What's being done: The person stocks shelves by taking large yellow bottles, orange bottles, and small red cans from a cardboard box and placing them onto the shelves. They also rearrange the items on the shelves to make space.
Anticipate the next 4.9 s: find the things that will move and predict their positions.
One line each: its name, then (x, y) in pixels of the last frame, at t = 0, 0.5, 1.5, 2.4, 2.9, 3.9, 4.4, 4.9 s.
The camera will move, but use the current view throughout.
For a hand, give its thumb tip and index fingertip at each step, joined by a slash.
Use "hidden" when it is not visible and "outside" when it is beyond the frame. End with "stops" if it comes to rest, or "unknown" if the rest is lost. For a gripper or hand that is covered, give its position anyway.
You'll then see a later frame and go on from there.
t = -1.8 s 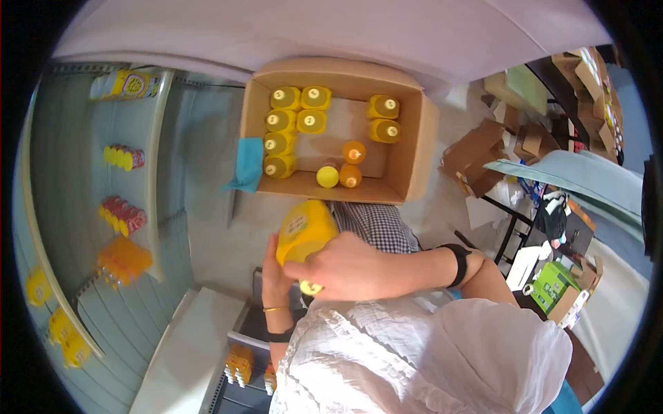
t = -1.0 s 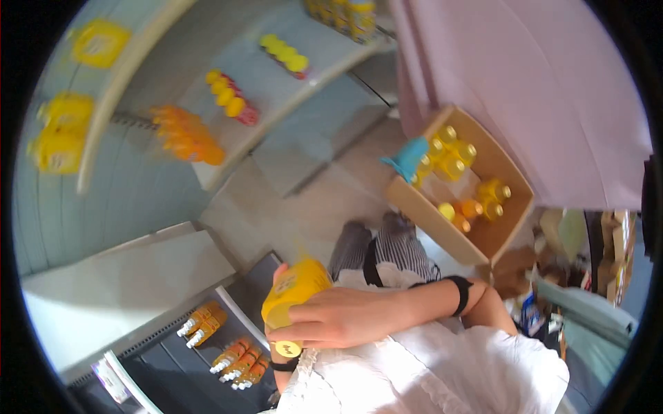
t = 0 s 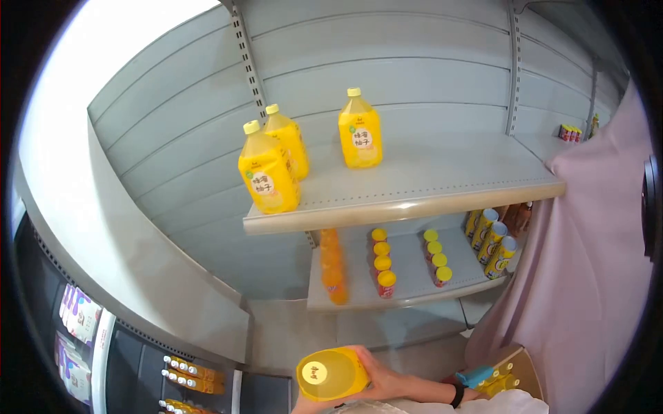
large yellow drink bottle: (331, 375) (377, 321) (372, 222) (365, 155) (360, 158) stops
left hand: (353, 397)/(341, 359) (379, 344)/(367, 309) (357, 232)/(349, 186) (368, 188)/(333, 159) (360, 188)/(323, 154) (378, 322)/(383, 311) (399, 356)/(401, 349) (373, 400)/(371, 398)
right hand: (345, 397)/(344, 350) (379, 351)/(404, 296) (426, 207)/(388, 180) (364, 175)/(391, 138) (378, 192)/(413, 158) (362, 323)/(361, 312) (388, 366)/(388, 363) (379, 412)/(374, 404)

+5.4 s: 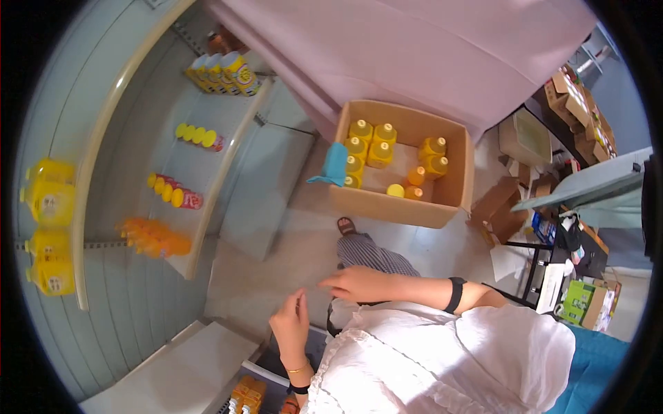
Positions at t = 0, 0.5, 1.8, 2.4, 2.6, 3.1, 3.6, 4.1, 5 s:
large yellow drink bottle: (351, 180) (351, 180) (369, 177) (345, 203) (324, 241) (240, 290) (212, 293) (187, 241) (134, 205)
left hand: (302, 300)/(301, 295) (303, 270)/(301, 266) (333, 224)/(329, 220) (309, 202)/(328, 194) (297, 261)/(307, 226) (228, 325)/(231, 281) (239, 329)/(176, 307) (208, 275)/(154, 258) (133, 234)/(112, 207)
right hand: (335, 295)/(325, 288) (346, 207)/(339, 202) (369, 181)/(368, 175) (361, 211)/(349, 196) (333, 256)/(315, 241) (267, 328)/(192, 270) (226, 325)/(182, 254) (203, 276)/(170, 189) (136, 225)/(129, 185)

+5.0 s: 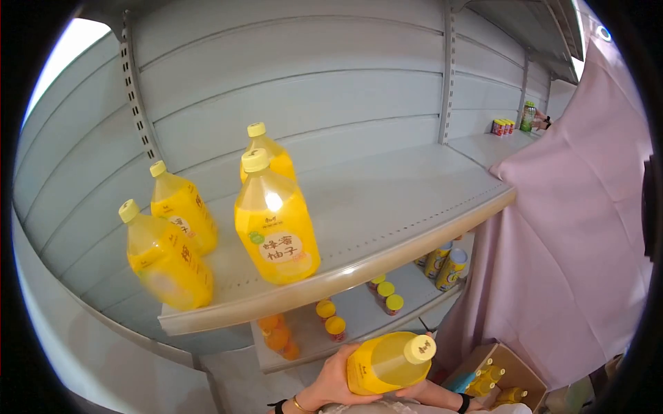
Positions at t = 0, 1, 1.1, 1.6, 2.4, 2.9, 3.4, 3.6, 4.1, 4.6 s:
large yellow drink bottle: (388, 363) (388, 181) (382, 176) (365, 158) (351, 151) (351, 151) (351, 151) (351, 151) (351, 156) (346, 158)
large yellow drink bottle: (271, 157) (271, 157) (271, 157) (271, 157) (271, 157) (252, 168) stops
left hand: (382, 394)/(365, 345) (377, 263)/(370, 225) (374, 264)/(372, 234) (292, 283)/(266, 254) (296, 275)/(249, 231) (287, 278)/(233, 223) (289, 281)/(230, 228) (297, 283)/(218, 231) (300, 281)/(212, 231) (278, 288)/(207, 256)
right hand: (408, 399)/(402, 347) (397, 189)/(410, 148) (390, 188)/(404, 144) (372, 168)/(376, 132) (302, 194)/(313, 160) (271, 200)/(273, 165) (296, 172)/(304, 123) (355, 128)/(386, 89) (352, 177)/(355, 151) (351, 172)/(361, 144)

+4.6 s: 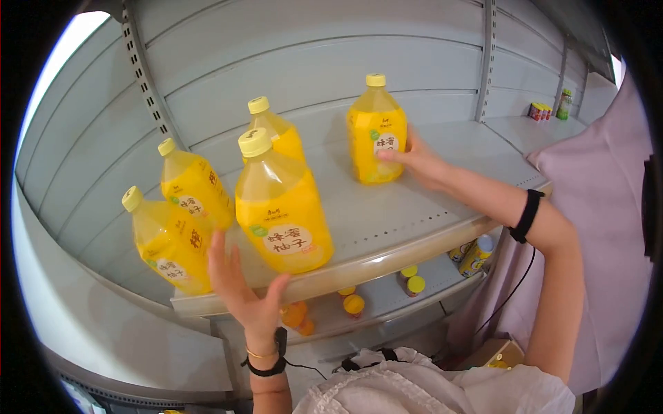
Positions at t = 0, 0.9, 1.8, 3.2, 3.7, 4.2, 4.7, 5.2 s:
large yellow drink bottle: hidden hidden hidden (473, 381) (469, 378) (473, 389) (503, 401) outside
left hand: (293, 281)/(215, 246) (344, 354)/(345, 350) (356, 407)/(357, 401) outside outside outside outside outside
right hand: (382, 149)/(394, 117) (370, 342)/(360, 336) (372, 397)/(362, 393) (463, 398)/(465, 391) (465, 380)/(470, 373) (471, 393)/(476, 387) (500, 412)/(504, 404) outside

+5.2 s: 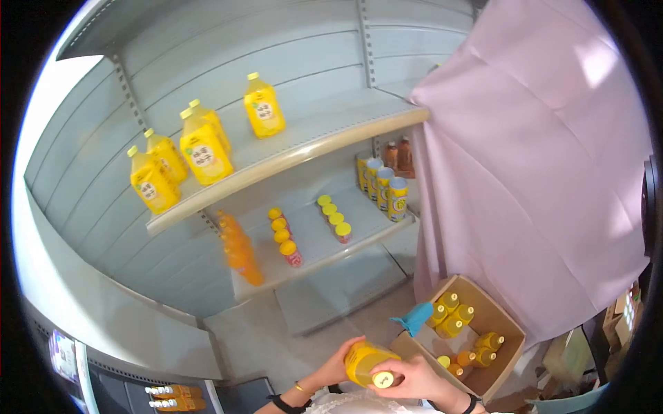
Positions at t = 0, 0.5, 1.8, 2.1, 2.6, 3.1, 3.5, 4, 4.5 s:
large yellow drink bottle: (372, 365) (287, 372) (285, 256) (275, 231) (289, 160) (264, 118) (266, 120) (261, 123) (261, 123)
left hand: (368, 374)/(363, 336) (298, 386)/(273, 347) (291, 282)/(263, 241) (274, 251)/(252, 211) (272, 183)/(249, 142) (269, 145)/(238, 123) unknown
right hand: (371, 389)/(374, 372) (299, 396)/(302, 342) (288, 280)/(303, 230) (272, 253)/(290, 205) (290, 162)/(293, 149) (269, 134)/(281, 107) (269, 134)/(281, 112) (272, 127)/(285, 99) (261, 207)/(253, 192)

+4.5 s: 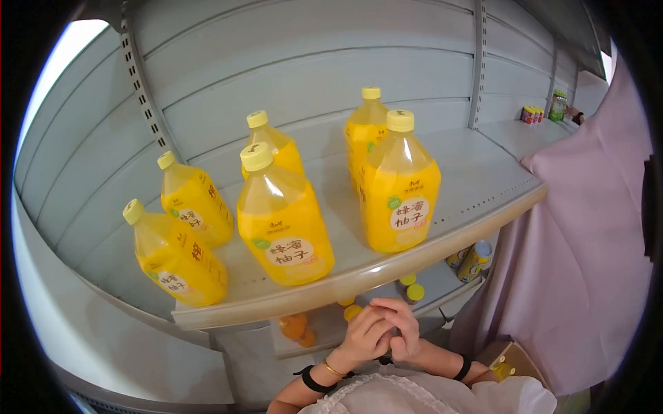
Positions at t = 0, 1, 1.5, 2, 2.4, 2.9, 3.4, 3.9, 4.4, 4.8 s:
large yellow drink bottle: (491, 384) (491, 384) (491, 384) (491, 382) (486, 388) (508, 393) (492, 398) (461, 386) (441, 371) (477, 330)
left hand: (393, 331)/(398, 322) (453, 381)/(446, 381) (475, 394)/(477, 397) (463, 393)/(466, 395) (453, 393)/(455, 394) (473, 395)/(479, 390) (481, 408)/(495, 380) (457, 397)/(462, 364) (421, 385)/(422, 358) (448, 342)/(441, 312)
right hand: (395, 341)/(381, 317) (466, 385)/(471, 366) (484, 392)/(490, 387) (492, 384)/(500, 381) (489, 389)/(495, 389) (518, 396)/(522, 396) (511, 413)/(525, 405) (501, 362)/(475, 344) (480, 346)/(451, 324) (494, 283)/(462, 254)

